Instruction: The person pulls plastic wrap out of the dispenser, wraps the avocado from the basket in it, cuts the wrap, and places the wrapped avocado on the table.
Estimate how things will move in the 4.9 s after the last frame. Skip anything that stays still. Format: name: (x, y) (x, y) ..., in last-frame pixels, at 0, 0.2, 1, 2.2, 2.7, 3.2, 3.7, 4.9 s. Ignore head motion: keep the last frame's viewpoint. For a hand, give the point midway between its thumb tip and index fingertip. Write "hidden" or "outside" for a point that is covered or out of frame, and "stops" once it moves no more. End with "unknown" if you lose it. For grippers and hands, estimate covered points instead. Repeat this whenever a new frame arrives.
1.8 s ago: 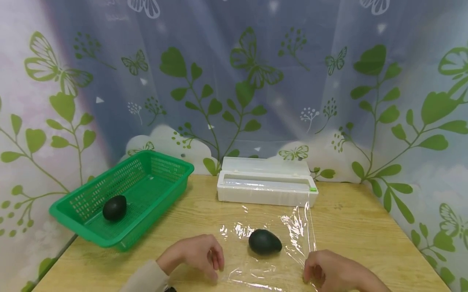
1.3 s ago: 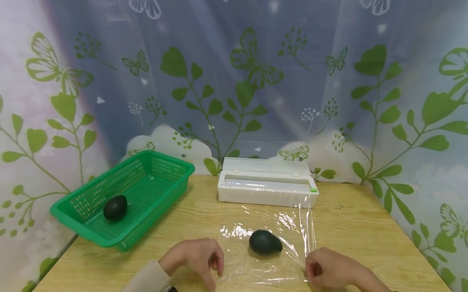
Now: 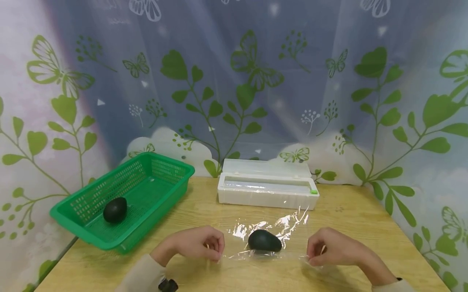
left hand: (221, 252) (220, 247) (223, 265) (216, 257) (222, 232) (227, 221) (230, 214) (232, 215)
right hand: (307, 256) (308, 256) (308, 252) (301, 275) (305, 245) (302, 231) (300, 223) (297, 226)

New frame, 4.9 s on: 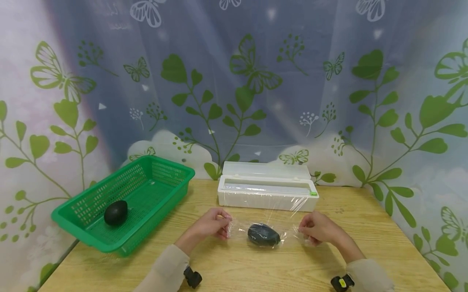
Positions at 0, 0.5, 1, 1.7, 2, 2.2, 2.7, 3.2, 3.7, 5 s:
left hand: (232, 217) (231, 216) (231, 215) (232, 212) (232, 213) (232, 214) (230, 218) (226, 221) (227, 221) (255, 224)
right hand: (297, 227) (296, 227) (297, 227) (297, 227) (297, 228) (297, 228) (297, 228) (295, 230) (294, 229) (279, 220)

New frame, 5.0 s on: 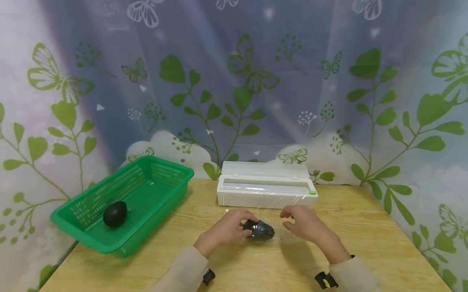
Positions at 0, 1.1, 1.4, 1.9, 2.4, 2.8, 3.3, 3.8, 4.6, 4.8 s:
dark green avocado: (259, 230) (258, 228) (258, 226) (259, 227) (261, 226) (260, 224) (261, 222) stops
clear plastic wrap sheet: (265, 217) (264, 213) (263, 211) stops
left hand: (254, 223) (252, 222) (252, 222) (254, 219) (253, 218) (252, 216) (257, 215) (255, 212) stops
right hand: (278, 219) (263, 223) (262, 223) (263, 219) (264, 218) (261, 219) (262, 218) (266, 213) stops

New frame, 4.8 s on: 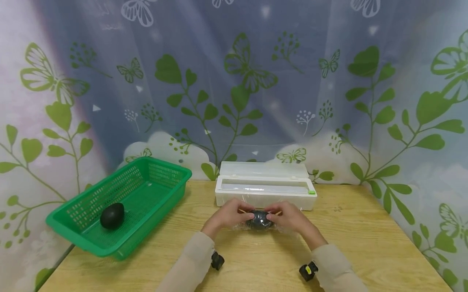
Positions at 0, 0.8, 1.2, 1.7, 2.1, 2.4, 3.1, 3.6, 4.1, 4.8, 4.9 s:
left hand: (254, 210) (256, 210) (254, 209) (251, 210) (247, 213) (239, 213) (253, 208) stops

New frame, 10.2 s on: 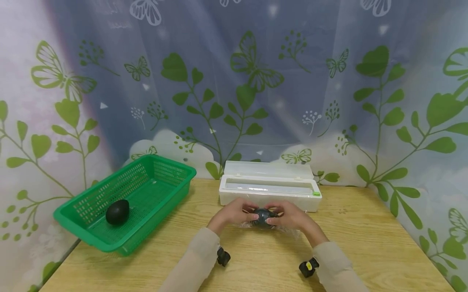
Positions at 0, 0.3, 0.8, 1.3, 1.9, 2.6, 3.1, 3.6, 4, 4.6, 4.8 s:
dark green avocado: (264, 218) (265, 218) (264, 219) (265, 219) (266, 228) (269, 239) stops
clear plastic wrap sheet: (264, 208) (265, 208) (265, 209) (265, 210) (267, 216) (269, 223) stops
left hand: (258, 210) (259, 209) (260, 209) (259, 206) (259, 207) (258, 205) (248, 194) (238, 188) (236, 189) (232, 187) (230, 187)
right hand: (263, 212) (263, 211) (265, 210) (267, 209) (267, 208) (267, 209) (272, 204) (286, 195) (303, 193) (309, 191) (308, 189)

